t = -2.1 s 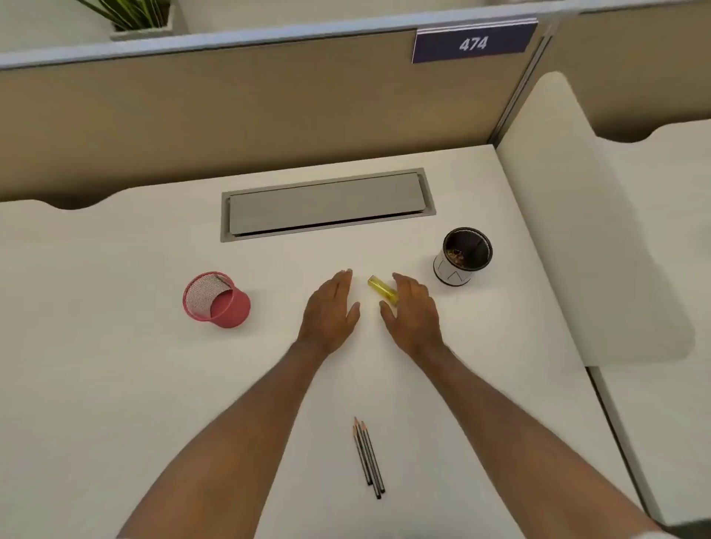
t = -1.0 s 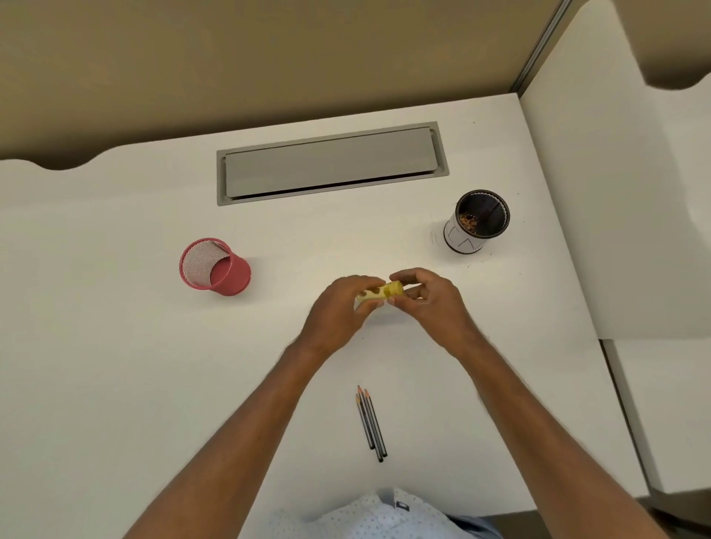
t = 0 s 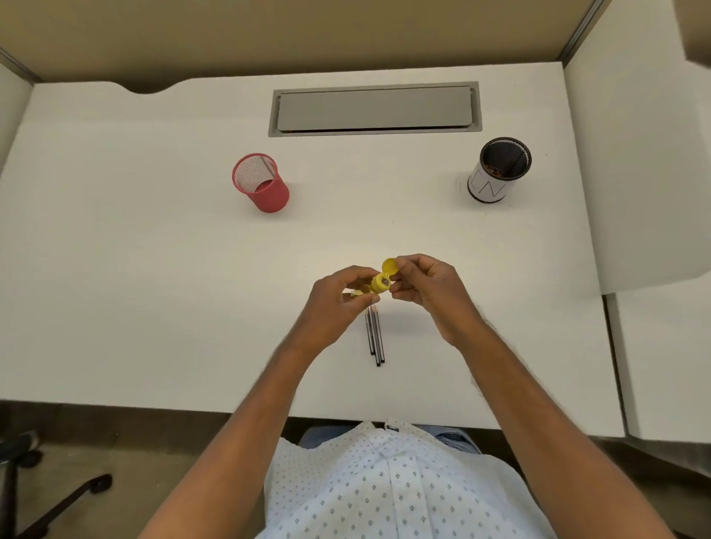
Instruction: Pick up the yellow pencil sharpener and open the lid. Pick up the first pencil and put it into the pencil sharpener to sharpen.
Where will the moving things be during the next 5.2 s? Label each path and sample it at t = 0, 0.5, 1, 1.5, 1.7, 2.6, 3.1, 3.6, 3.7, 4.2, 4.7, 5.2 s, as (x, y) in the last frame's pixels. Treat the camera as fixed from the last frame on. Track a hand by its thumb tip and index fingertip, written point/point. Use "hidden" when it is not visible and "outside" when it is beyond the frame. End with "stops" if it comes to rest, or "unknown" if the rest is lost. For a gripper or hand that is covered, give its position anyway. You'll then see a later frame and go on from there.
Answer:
yellow pencil sharpener: (372, 287) (338, 298) (321, 296) (308, 296) (310, 299) (314, 283) (317, 289) (319, 286) (320, 291) (321, 287) (316, 285) (322, 288)
medium striped pencil: (380, 335) (380, 335) (390, 317) (347, 300) (348, 305) (352, 296) (355, 304) (358, 298) (359, 301) (360, 297) (355, 296) (357, 301)
left hand: (375, 296)/(379, 276) (343, 307)/(345, 288) (324, 305)/(327, 287) (310, 305)/(317, 286) (310, 306)/(319, 288) (315, 291)/(325, 274) (315, 297)/(325, 280) (318, 297)/(326, 278) (319, 300)/(326, 282) (319, 295)/(325, 275) (313, 292)/(322, 273) (317, 297)/(323, 277)
right hand: (399, 263)/(391, 270) (379, 331)/(387, 332) (385, 318)/(388, 317) (340, 304)/(337, 294) (339, 306)/(337, 297) (341, 297)/(342, 292) (334, 281)/(337, 308) (338, 285)/(345, 300) (339, 280)/(341, 306) (345, 295)/(349, 295) (336, 295)/(344, 299) (339, 276)/(343, 303)

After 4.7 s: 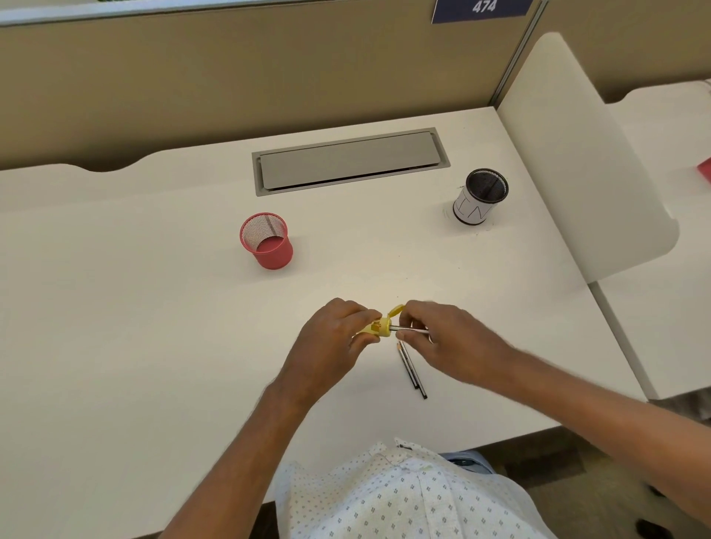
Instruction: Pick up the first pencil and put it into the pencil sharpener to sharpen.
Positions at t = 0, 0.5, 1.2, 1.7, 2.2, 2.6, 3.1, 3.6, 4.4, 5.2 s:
yellow pencil sharpener: (375, 328) (383, 329) (383, 327) (380, 328) (380, 328) (383, 326) (383, 317) (384, 314) stops
medium striped pencil: (416, 330) (422, 334) (423, 328) (419, 327) (420, 326) (420, 325) (422, 316) stops
left hand: (374, 336)/(378, 315) (379, 340)/(381, 319) (382, 337)/(384, 317) (380, 338)/(381, 318) (381, 338)/(383, 315) (381, 337)/(381, 315) (382, 327)/(382, 308) (384, 324)/(384, 303) stops
right hand: (400, 332)/(407, 335) (400, 313)/(411, 338) (399, 308)/(407, 334) (401, 323)/(412, 338) (416, 325)/(416, 325) (398, 311)/(408, 333) (402, 306)/(414, 327) (417, 310)/(416, 310) (403, 305)/(415, 323) (401, 293)/(409, 319)

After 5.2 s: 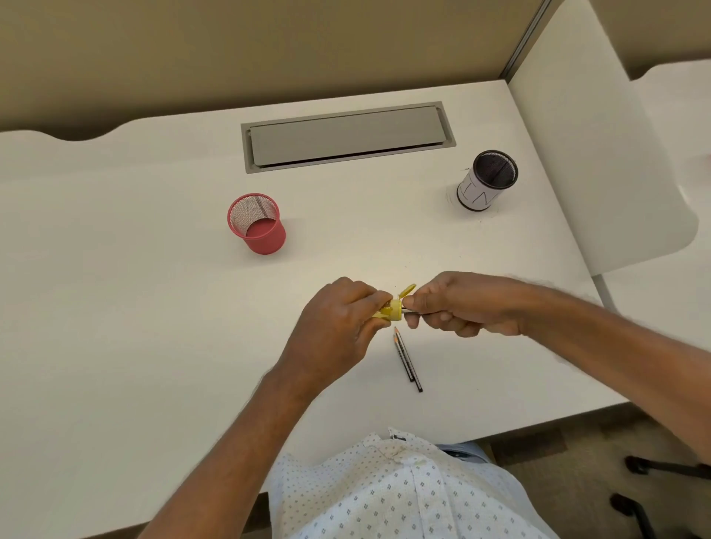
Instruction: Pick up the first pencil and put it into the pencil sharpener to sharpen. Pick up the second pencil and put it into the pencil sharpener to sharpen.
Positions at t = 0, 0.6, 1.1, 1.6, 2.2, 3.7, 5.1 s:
yellow pencil sharpener: (388, 310) (384, 304) (388, 305) (394, 299) (390, 308) (381, 305) (371, 316)
medium striped pencil: (425, 311) (423, 302) (427, 303) (434, 299) (432, 309) (445, 327) (439, 332)
left hand: (382, 320)/(382, 299) (379, 315)/(378, 293) (385, 318)/(385, 295) (387, 306)/(384, 285) (387, 320)/(389, 296) (389, 316)/(389, 294) (380, 326)/(377, 302)
right hand: (402, 291)/(410, 320) (399, 294)/(413, 316) (413, 308)/(416, 309) (407, 288)/(425, 309) (412, 313)/(420, 318) (436, 324)/(438, 318) (403, 351)/(412, 350)

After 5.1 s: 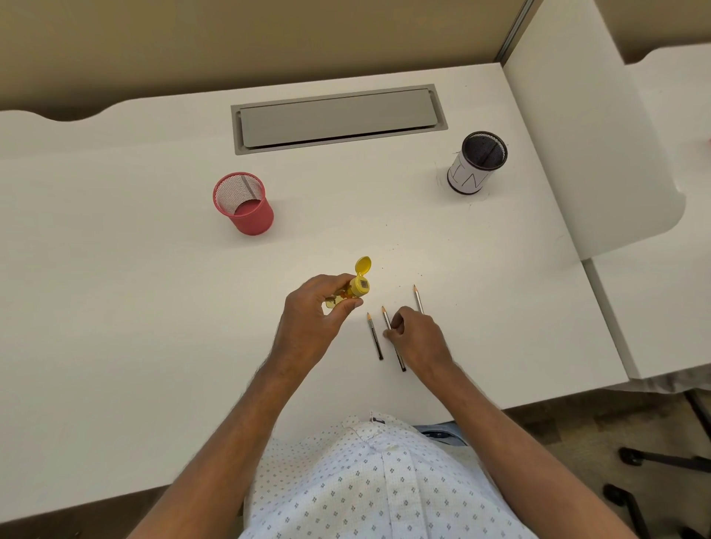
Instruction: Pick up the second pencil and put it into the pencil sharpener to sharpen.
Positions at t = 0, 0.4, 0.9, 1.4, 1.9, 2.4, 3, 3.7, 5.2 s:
yellow pencil sharpener: (350, 291) (345, 289) (351, 294) (352, 295) (357, 294) (355, 282) (356, 273) (360, 276) (367, 271)
long striped pencil: (393, 338) (410, 298) (391, 296) (392, 297) (398, 292) (399, 278) (399, 268) (403, 272) (410, 273)
left hand: (359, 301)/(357, 277) (353, 299)/(349, 276) (354, 306)/(355, 281) (352, 307)/(356, 286) (357, 303)/(361, 284) (356, 291)/(362, 272) (356, 285)/(361, 263) (360, 286)/(367, 267) (361, 281)/(366, 259)
right hand: (388, 331)/(397, 330) (409, 303)/(404, 293) (395, 299)/(388, 288) (379, 290)/(389, 309) (386, 293)/(400, 299) (391, 279)/(403, 284) (393, 268)/(396, 272) (394, 270)/(403, 274) (385, 255)/(394, 280)

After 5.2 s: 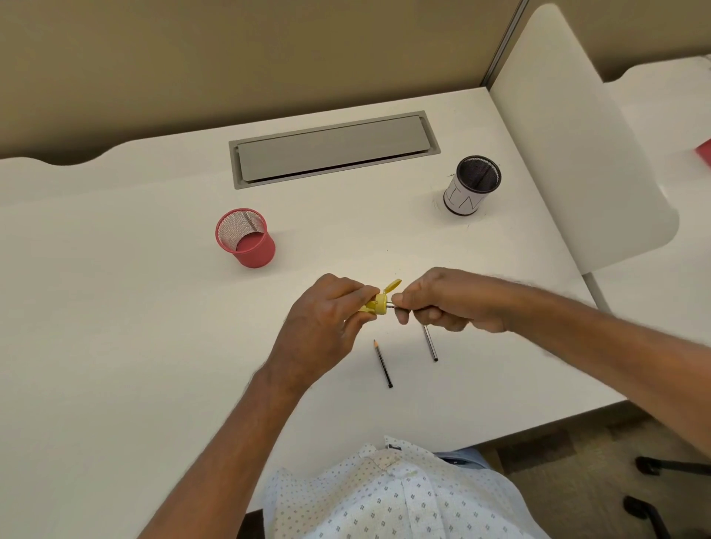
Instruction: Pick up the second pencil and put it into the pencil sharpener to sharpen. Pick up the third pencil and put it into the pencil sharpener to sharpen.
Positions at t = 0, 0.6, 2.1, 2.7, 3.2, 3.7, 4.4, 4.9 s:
yellow pencil sharpener: (373, 304) (376, 309) (362, 295) (363, 312) (354, 314) (346, 313) (360, 316) (363, 318)
long striped pencil: (418, 308) (420, 310) (437, 311) (416, 340) stops
short striped pencil: (382, 363) (382, 363) (382, 363) (382, 363) (382, 363) (400, 317) (389, 317) (390, 315)
left hand: (368, 315)/(372, 293) (371, 320)/(373, 298) (367, 307)/(364, 283) (371, 323)/(369, 298) (363, 325)/(357, 300) (352, 325)/(351, 302) (361, 327)/(362, 300) (361, 329)/(364, 307)
right hand: (391, 288)/(402, 313) (390, 293)/(397, 317) (427, 302)/(416, 306) (414, 331)/(417, 329) (386, 351)/(394, 348) (400, 323)/(391, 309) (390, 319)/(386, 310) (377, 304)/(396, 330)

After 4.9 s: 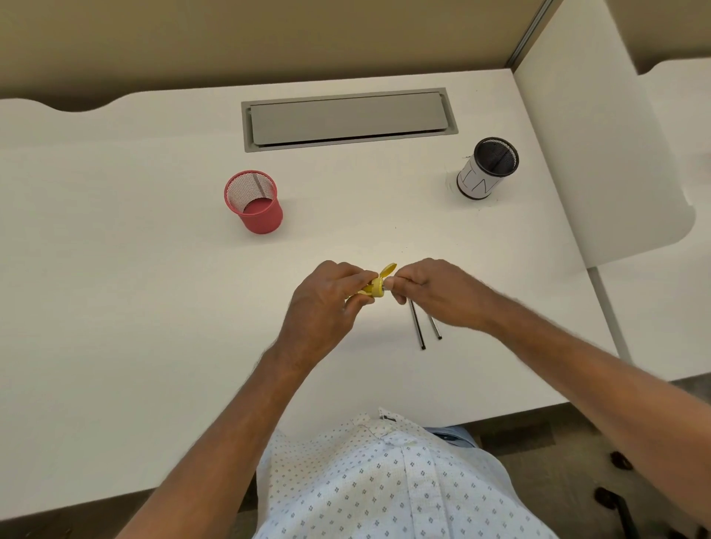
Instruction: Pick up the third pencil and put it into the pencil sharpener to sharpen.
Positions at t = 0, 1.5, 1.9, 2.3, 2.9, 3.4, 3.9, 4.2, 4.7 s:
yellow pencil sharpener: (370, 288) (370, 275) (371, 272) (371, 269) (377, 267) (383, 271) (382, 273) (383, 271) (381, 267)
short striped pencil: (399, 286) (399, 274) (400, 272) (401, 269) (405, 266) (411, 271) (411, 270) (411, 269) (425, 270)
left hand: (367, 299)/(372, 277) (367, 286)/(371, 263) (369, 284)/(374, 262) (369, 280)/(374, 260) (373, 278)/(379, 256) (378, 281)/(383, 259) (378, 283)/(383, 263) (376, 280)/(379, 259) (374, 276)/(376, 253)
right hand: (386, 274)/(403, 302) (388, 263)/(401, 286) (396, 269)/(405, 281) (394, 268)/(398, 277) (395, 261)/(401, 275) (398, 252)/(414, 282) (410, 269)/(410, 273) (395, 258)/(415, 285) (415, 258)/(426, 285)

